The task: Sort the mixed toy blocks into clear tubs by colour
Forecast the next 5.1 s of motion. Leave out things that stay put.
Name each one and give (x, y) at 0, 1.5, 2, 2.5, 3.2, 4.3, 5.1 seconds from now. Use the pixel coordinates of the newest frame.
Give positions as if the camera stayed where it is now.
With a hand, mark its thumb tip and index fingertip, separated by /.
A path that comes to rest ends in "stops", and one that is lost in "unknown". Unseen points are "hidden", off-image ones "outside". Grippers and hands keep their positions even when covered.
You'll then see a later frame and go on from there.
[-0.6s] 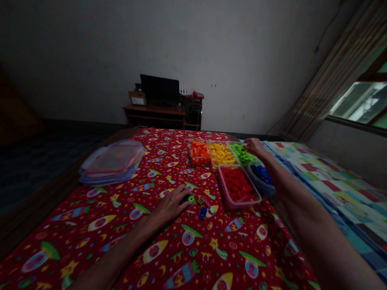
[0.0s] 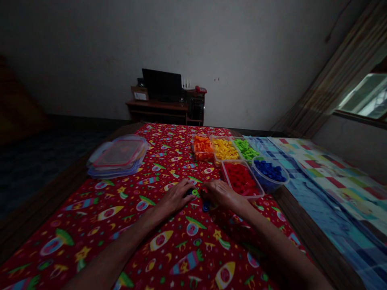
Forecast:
right hand: (205, 194)/(204, 191) (243, 166)/(238, 167) (248, 181)/(242, 186) (246, 180)/(241, 185) (201, 201)/(203, 199) (245, 160)/(242, 159) (245, 146)/(242, 148)

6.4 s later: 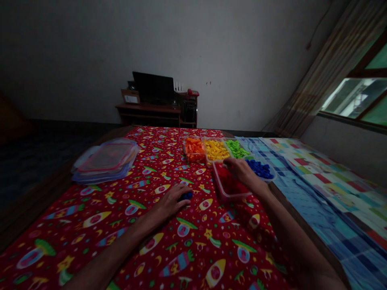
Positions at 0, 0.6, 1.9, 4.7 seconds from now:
clear tub of orange blocks: (194, 150) (194, 150) (194, 150) (185, 149)
left hand: (189, 201)/(192, 192) (185, 196)/(187, 187) (169, 183)/(172, 183) (178, 146)/(172, 153)
right hand: (225, 166)/(224, 169) (215, 157)/(213, 160) (205, 174)/(201, 177) (211, 164)/(212, 165)

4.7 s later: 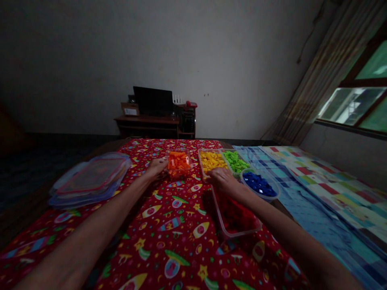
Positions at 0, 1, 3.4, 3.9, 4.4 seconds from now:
small clear lid: (94, 172) (94, 172) (95, 173) (92, 173) (164, 154)
left hand: (172, 161)/(166, 169) (169, 162)/(163, 169) (108, 190)/(103, 186) (88, 172)/(90, 171) (140, 161)/(137, 166)
right hand: (208, 181)/(208, 181) (195, 184)/(196, 180) (210, 249)/(210, 262) (213, 256)/(211, 268) unknown

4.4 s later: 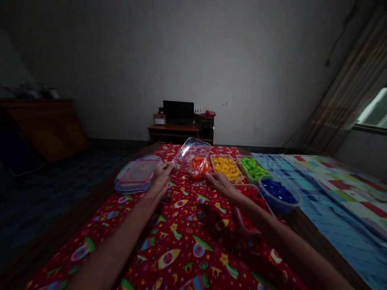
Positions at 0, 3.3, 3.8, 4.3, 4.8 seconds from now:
small clear lid: (193, 156) (198, 162) stops
left hand: (176, 161)/(174, 164) (193, 161)/(190, 167) (175, 164)/(175, 165) (150, 183)/(147, 182) (143, 174)/(138, 176)

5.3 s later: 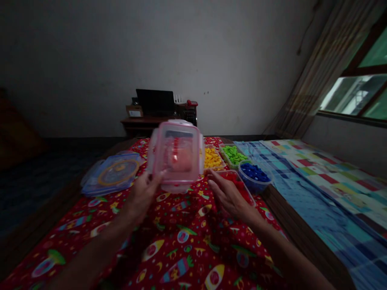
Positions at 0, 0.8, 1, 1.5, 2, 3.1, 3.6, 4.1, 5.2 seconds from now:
pink-rimmed rectangular lid: (177, 155) (230, 191) (230, 189) (221, 192) (223, 192) (224, 196) stops
round orange-rimmed lid: (117, 172) (117, 172) (117, 172) (117, 172) (117, 172) (117, 171) (210, 153) (259, 165) (255, 169)
left hand: (162, 171)/(162, 175) (219, 194)/(223, 197) (221, 191)/(223, 196) (210, 193)/(208, 203) (210, 192)/(207, 207) (121, 176)/(124, 175) (186, 146)/(185, 146) unknown
right hand: (210, 181)/(204, 173) (249, 193)/(246, 199) (249, 192)/(246, 200) (241, 200)/(239, 202) (243, 199)/(243, 202) (245, 197)/(239, 193) (250, 169)/(242, 168) (287, 161)/(284, 167) (267, 168)/(266, 170)

